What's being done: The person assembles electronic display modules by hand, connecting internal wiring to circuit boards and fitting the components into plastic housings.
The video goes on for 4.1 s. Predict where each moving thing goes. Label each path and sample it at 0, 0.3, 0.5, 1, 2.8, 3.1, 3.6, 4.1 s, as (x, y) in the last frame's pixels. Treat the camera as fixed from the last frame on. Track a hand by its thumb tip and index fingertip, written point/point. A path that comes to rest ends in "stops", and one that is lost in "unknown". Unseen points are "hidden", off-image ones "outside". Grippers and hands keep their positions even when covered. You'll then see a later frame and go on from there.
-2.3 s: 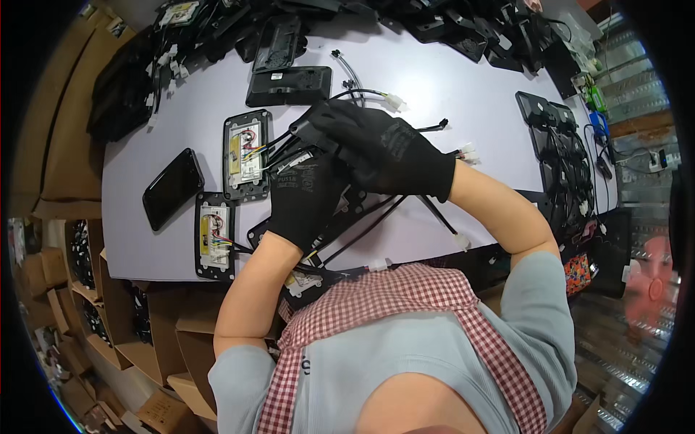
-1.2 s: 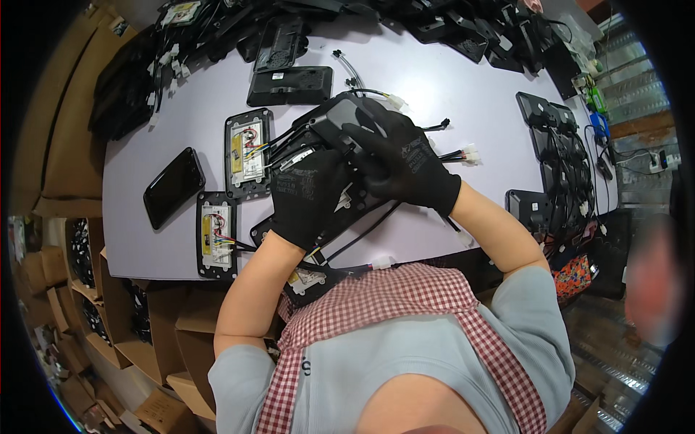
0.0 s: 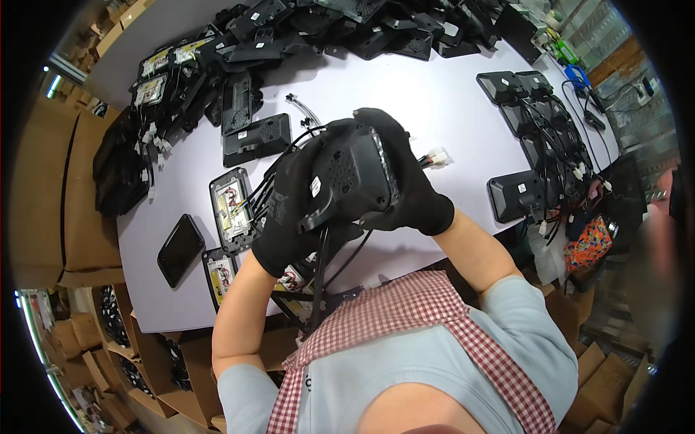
black rear housing with label: (347, 176) (342, 158) (358, 166) (377, 114) (499, 157) (496, 152) stops
left hand: (358, 226)/(324, 138) (344, 197)/(297, 137) (344, 210)/(321, 148) (369, 107)/(355, 126) (484, 193)/(499, 169) (485, 232)/(504, 191) (496, 228)/(505, 189) (490, 191)/(501, 164)
right hand: (353, 225)/(360, 110) (349, 176)/(356, 140) (376, 164)/(372, 140) (391, 187)/(372, 155) (544, 220)/(552, 183) (538, 198)/(533, 171) stops

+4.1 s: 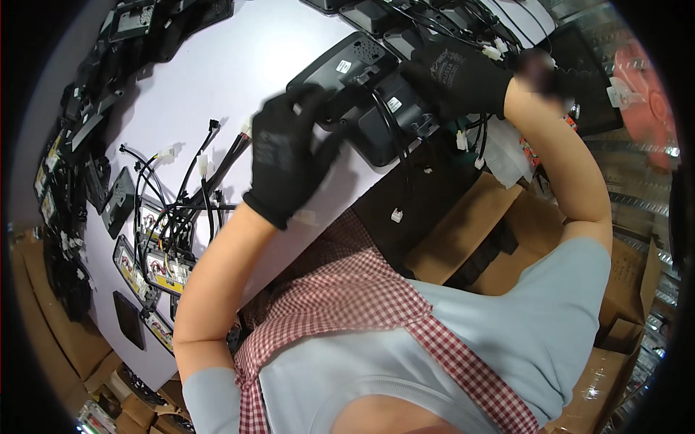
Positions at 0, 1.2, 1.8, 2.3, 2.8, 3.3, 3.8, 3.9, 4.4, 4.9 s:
assembled black display unit: (391, 122) (317, 166) stops
tinted glossy screen cover: (129, 319) (138, 302) (131, 303) (118, 297) (109, 262) (90, 262) (122, 242) (120, 245) (109, 251) (101, 234)
wired display module: (132, 270) (132, 270) (144, 255) (129, 197) (151, 268) (143, 255) (155, 268) (155, 270) (146, 273) (127, 242)
left hand: (338, 132)/(334, 90) (129, 325)/(127, 325) (119, 329)/(111, 322) (103, 330)/(106, 323) (93, 287)/(93, 279) (125, 312)/(105, 278) (140, 282)/(139, 269) (132, 275)/(128, 266) (111, 280)/(108, 268) (120, 290)/(118, 268)
right hand: (438, 103)/(410, 70) (148, 208)/(131, 196) (116, 236)/(113, 233) (101, 165)/(105, 166) (106, 213)/(107, 223) (104, 188)/(101, 195) (113, 199)/(111, 209) (113, 202)/(114, 213) (118, 212)/(118, 212) (117, 181)/(119, 176)

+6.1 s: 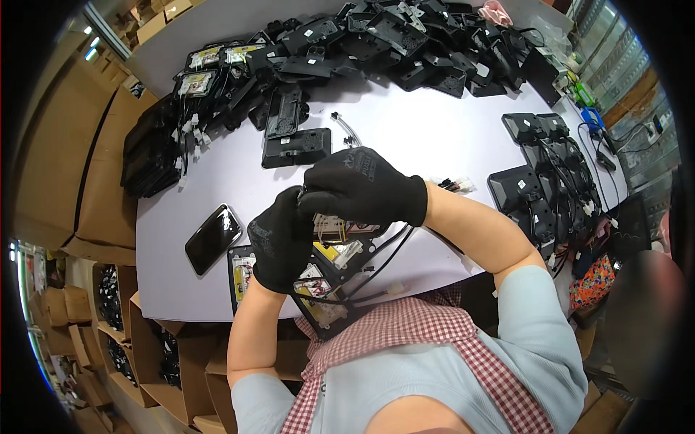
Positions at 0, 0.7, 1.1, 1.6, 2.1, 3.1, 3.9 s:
wired display module: (345, 220) (341, 199) (347, 201) (347, 200) (351, 196) (344, 204) (327, 176)
black rear housing with label: hidden hidden hidden hidden (383, 102) (340, 174) (322, 214)
black rear housing with label: hidden hidden hidden (316, 90) (315, 108) stops
left hand: (305, 207)/(300, 185) (306, 224)/(310, 227) (318, 237)/(311, 219) (321, 238)/(311, 213) (328, 216)/(323, 208) (325, 230)/(327, 217) (309, 232)/(310, 181)
right hand: (307, 203)/(323, 190) (324, 164)/(330, 164) (351, 97)/(342, 74) (365, 84)/(355, 79) (372, 57)/(387, 51) (359, 200)/(348, 166) (345, 234)/(318, 196)

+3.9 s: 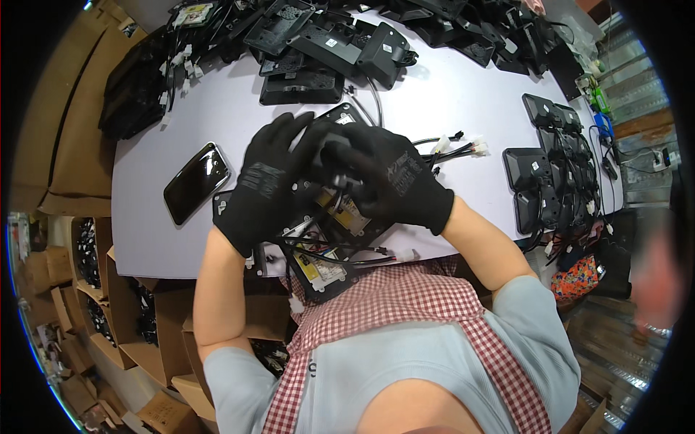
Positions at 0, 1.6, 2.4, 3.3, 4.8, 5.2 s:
tinted glossy screen cover: (197, 182) (197, 182) (197, 182) (197, 182) (203, 126) (306, 120)
black rear housing with label: (339, 163) (399, 139) (505, 98) (515, 131) stops
wired display module: (350, 214) hidden hidden hidden (367, 133) (382, 120)
left hand: (311, 182)/(323, 123) (380, 177)/(365, 108) (476, 91)/(478, 77) (496, 98)/(492, 76) (179, 141)/(182, 129) (262, 120)/(263, 123)
right hand: (353, 188)/(331, 141) (401, 166)/(400, 116) (502, 200)/(493, 162) (523, 171)/(529, 144) (389, 84)/(381, 82) (420, 85)/(409, 88)

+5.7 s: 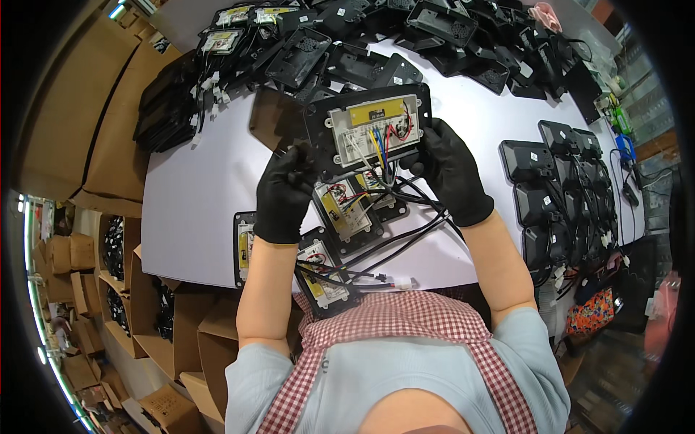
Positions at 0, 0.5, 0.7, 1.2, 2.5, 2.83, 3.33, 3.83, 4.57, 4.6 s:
tinted glossy screen cover: (285, 122) (340, 115) (354, 103) (341, 120) hidden hidden hidden hidden hidden hidden
wired display module: (371, 130) (361, 149) (371, 142) (365, 148) (375, 179) (363, 182) (365, 189) (352, 219) hidden hidden
black rear housing with label: (400, 74) (400, 74) (400, 74) (400, 74) (400, 74) (398, 78) (423, 116) (333, 171) (357, 187) (360, 183)
black rear housing shell: (356, 64) (356, 64) (356, 64) (356, 64) (356, 64) (356, 64) (377, 77) stops
left hand: (292, 154)/(300, 144) (367, 200)/(359, 160) (307, 172)/(322, 134) (310, 163)/(318, 148) (353, 186)/(355, 165) (341, 193)/(340, 199) (332, 204)/(330, 197) (334, 215)/(339, 204) (345, 203)/(360, 145) (348, 203)/(363, 144)
right hand: (430, 127)/(412, 126) (419, 146)/(409, 139) (430, 141)/(422, 135) (429, 149)/(428, 122) (367, 133)/(364, 129) (388, 117)/(380, 99) (407, 115)/(405, 101) (338, 193)/(341, 180) (383, 221)/(361, 163) (387, 219)/(365, 159)

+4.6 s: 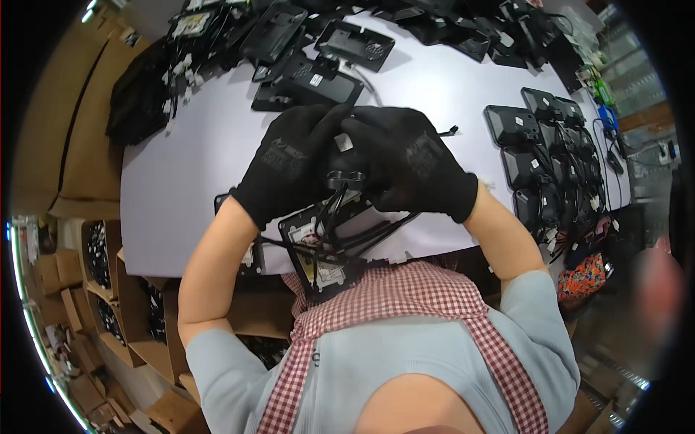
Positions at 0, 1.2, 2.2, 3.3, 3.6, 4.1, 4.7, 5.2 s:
black rear housing with label: (346, 150) (405, 128) (475, 74) (495, 89) (495, 89) hidden hidden hidden
wired display module: (241, 237) (241, 237) hidden hidden (233, 240) (241, 216) (256, 229) (261, 238)
black rear housing with label: (319, 82) (319, 82) (319, 82) (319, 82) (319, 82) (302, 93) (337, 107) (337, 107)
left hand: (334, 173)/(347, 109) (385, 172)/(354, 97) (458, 65)/(466, 58) (394, 75)/(389, 65) (228, 229)/(197, 213) (236, 222)/(224, 217) (218, 228)/(224, 231) (222, 240)/(225, 241)
right hand: (376, 186)/(351, 123) (394, 154)/(393, 135) (544, 169)/(546, 143) (522, 163)/(528, 139) (424, 146)/(422, 123) (322, 82)/(321, 74) (235, 35)/(235, 13) (176, 68)/(163, 66)

